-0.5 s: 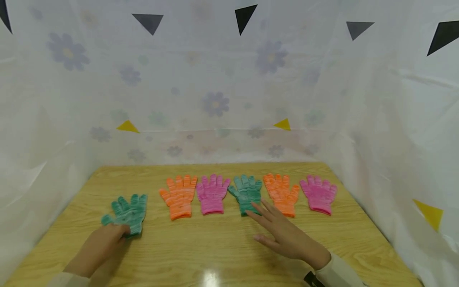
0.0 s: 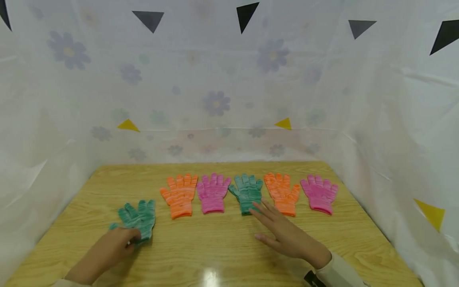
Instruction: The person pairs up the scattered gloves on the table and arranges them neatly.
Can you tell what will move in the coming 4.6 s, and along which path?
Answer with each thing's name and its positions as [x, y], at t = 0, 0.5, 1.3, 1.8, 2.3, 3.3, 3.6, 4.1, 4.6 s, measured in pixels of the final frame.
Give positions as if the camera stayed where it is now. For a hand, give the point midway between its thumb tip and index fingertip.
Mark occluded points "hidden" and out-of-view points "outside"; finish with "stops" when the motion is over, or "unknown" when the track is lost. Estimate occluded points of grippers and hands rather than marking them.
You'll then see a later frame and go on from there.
green knit glove: [139, 221] [147, 233] [158, 244] hidden hidden [211, 246] stops
left hand: [138, 247] [142, 263] [147, 278] unknown

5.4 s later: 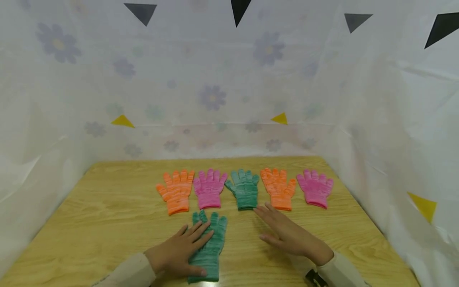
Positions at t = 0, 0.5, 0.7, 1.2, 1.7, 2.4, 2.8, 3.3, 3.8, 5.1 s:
green knit glove: [245, 189] [245, 189] [245, 189] [245, 189] [245, 189] [245, 187] [244, 187] [243, 187] [246, 188] [237, 195]
right hand: [260, 222] [260, 222] [260, 220] [257, 208] [250, 206] [250, 208] [250, 206] [250, 207] [249, 208] [250, 189]

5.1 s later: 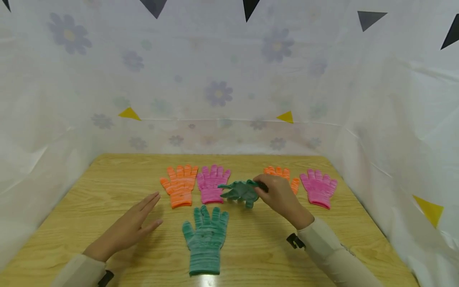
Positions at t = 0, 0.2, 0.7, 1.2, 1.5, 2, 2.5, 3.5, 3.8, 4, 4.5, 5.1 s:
green knit glove: [241, 192] [237, 191] [226, 193] [215, 193] [209, 198] [205, 223] [205, 226] [203, 233] [198, 243] [196, 239] [203, 242] [205, 240]
right hand: [255, 186] [251, 185] [239, 186] [228, 188] [220, 203] [213, 235] [211, 240] [197, 262] [195, 243] [191, 226] [187, 227] [192, 219]

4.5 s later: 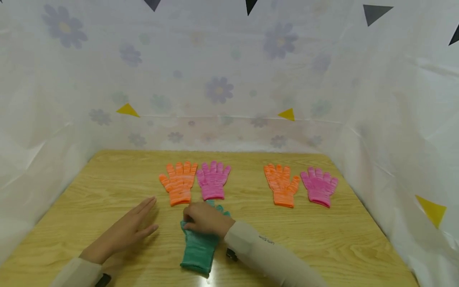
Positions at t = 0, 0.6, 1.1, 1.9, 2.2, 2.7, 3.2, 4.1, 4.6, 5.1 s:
green knit glove: [203, 246] [203, 246] [203, 246] [203, 246] [203, 246] [203, 246] [203, 246] [203, 246] [218, 241] [216, 238]
green knit glove: [202, 241] [204, 239] [206, 240] [208, 234] [207, 234] [206, 235] [206, 235] [210, 234] [212, 230] [212, 228]
right hand: [186, 225] [191, 218] [186, 219] [219, 218] [227, 224] [216, 228] [214, 234] [264, 222] [276, 215] [277, 216]

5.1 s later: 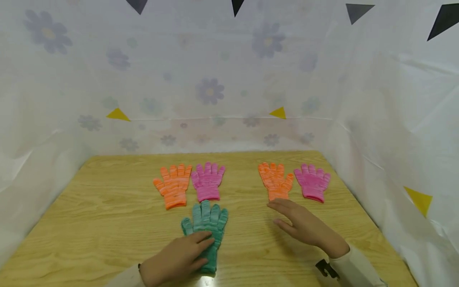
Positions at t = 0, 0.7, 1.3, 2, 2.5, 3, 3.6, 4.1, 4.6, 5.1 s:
green knit glove: [209, 238] [197, 239] [161, 246] [130, 245] [130, 245] [126, 241] stops
green knit glove: [207, 229] [195, 231] [161, 238] [130, 238] [129, 238] [129, 249] stops
left hand: [213, 251] [201, 256] [165, 263] [133, 260] [133, 259] [135, 250] [143, 221] [168, 203] [164, 172] [161, 173]
right hand: [272, 214] [268, 213] [266, 215] [267, 215] [268, 216] [266, 217] [244, 218] [235, 221] [240, 220] [242, 219]

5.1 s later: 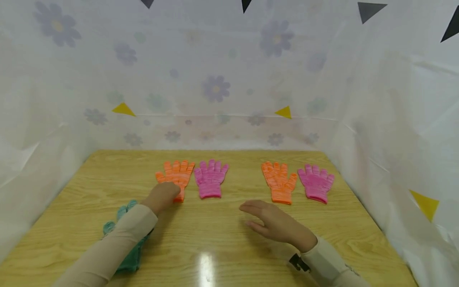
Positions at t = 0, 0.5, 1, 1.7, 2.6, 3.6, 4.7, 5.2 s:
orange knit glove: [176, 179] [177, 179] [174, 182] [179, 196] [186, 229] [228, 230] [229, 233] [230, 234]
left hand: [165, 169] [164, 168] [159, 172] [183, 216] [192, 259] [227, 256] unknown
right hand: [245, 217] [246, 218] [248, 219] [251, 220] [252, 220] [267, 215] [270, 214] [276, 206]

